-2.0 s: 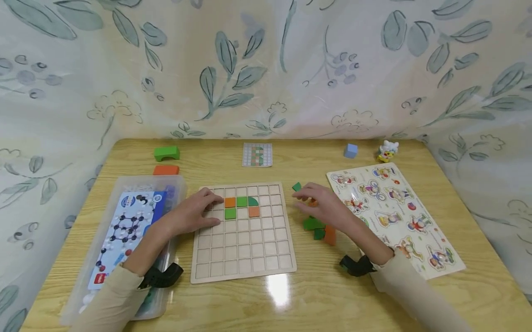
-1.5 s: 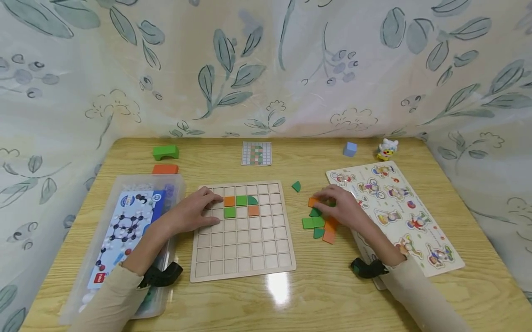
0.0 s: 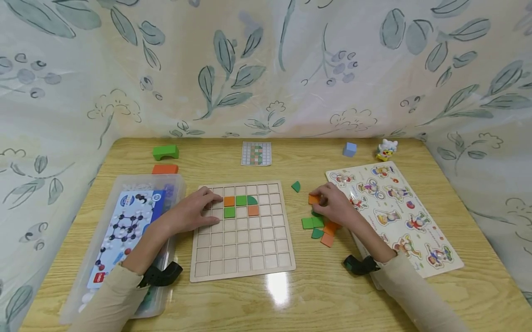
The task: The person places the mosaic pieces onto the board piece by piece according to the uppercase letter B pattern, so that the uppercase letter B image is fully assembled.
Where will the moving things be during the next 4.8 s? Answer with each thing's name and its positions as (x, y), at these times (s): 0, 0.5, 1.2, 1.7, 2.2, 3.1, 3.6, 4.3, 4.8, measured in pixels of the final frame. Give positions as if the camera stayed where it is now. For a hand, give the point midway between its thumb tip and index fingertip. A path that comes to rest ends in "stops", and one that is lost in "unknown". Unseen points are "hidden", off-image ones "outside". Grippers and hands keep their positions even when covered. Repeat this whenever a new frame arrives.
orange square tile: (313, 199) (314, 199) (307, 203) (263, 223) (234, 222) (228, 224) stops
right hand: (314, 202) (314, 202) (307, 205) (263, 226) (233, 226) (229, 227) (230, 229) (284, 216) (324, 212)

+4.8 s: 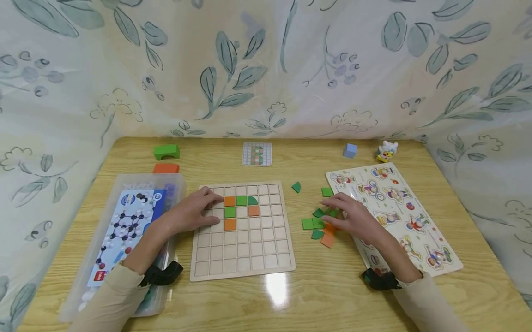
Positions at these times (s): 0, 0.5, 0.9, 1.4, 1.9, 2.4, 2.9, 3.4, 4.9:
light green square tile: (331, 212) (331, 212) (331, 210) (331, 210) (331, 210) (332, 209) (332, 208) (326, 208) (242, 223)
right hand: (324, 212) (331, 207) (331, 211) (330, 212) (330, 211) (330, 209) (330, 208) (325, 209) (241, 226)

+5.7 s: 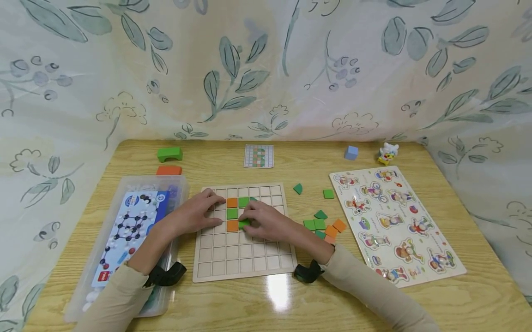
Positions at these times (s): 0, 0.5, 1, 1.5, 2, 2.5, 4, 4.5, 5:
dark green quarter-circle tile: (298, 189) (298, 189) (298, 189) (298, 189) (298, 189) (298, 189) (300, 187) (273, 211) (256, 224)
right hand: (242, 226) (244, 227) (246, 229) (306, 207) (320, 202) (302, 189) (298, 191) (272, 214) (253, 228)

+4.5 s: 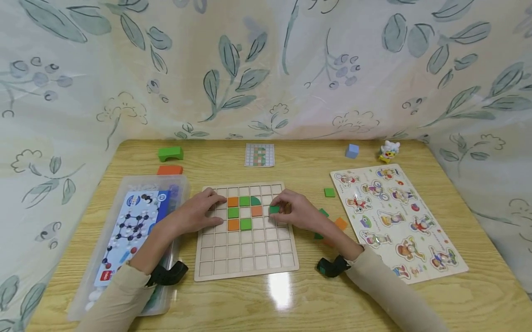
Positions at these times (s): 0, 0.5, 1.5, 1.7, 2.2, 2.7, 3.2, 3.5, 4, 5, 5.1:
dark green quarter-circle tile: (274, 210) (257, 223) stops
right hand: (273, 213) (254, 227) (254, 225) (254, 225) (253, 226) (254, 227) (279, 216) (317, 209) (323, 212) (310, 225) (310, 225)

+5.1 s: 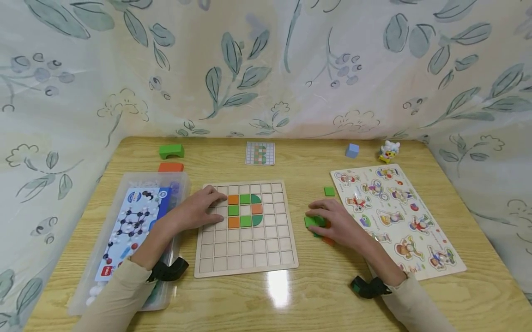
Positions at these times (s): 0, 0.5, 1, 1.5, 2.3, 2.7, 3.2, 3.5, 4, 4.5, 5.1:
light green square tile: (310, 221) (310, 220) (310, 218) (278, 222) (233, 239) (232, 237) stops
right hand: (310, 223) (310, 223) (310, 220) (277, 226) (231, 243) (231, 239) (231, 239) (232, 240) (232, 240) (232, 238) (273, 222)

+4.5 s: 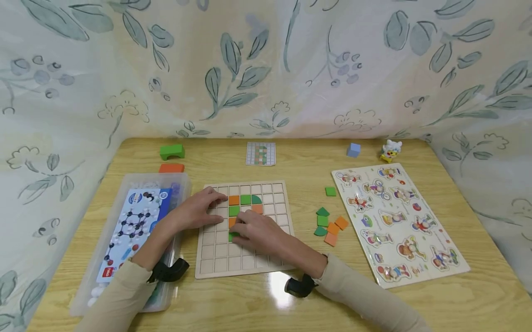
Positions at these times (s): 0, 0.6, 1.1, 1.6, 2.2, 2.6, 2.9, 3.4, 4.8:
right hand: (233, 239) (274, 222) (323, 209) (327, 219) (345, 222) stops

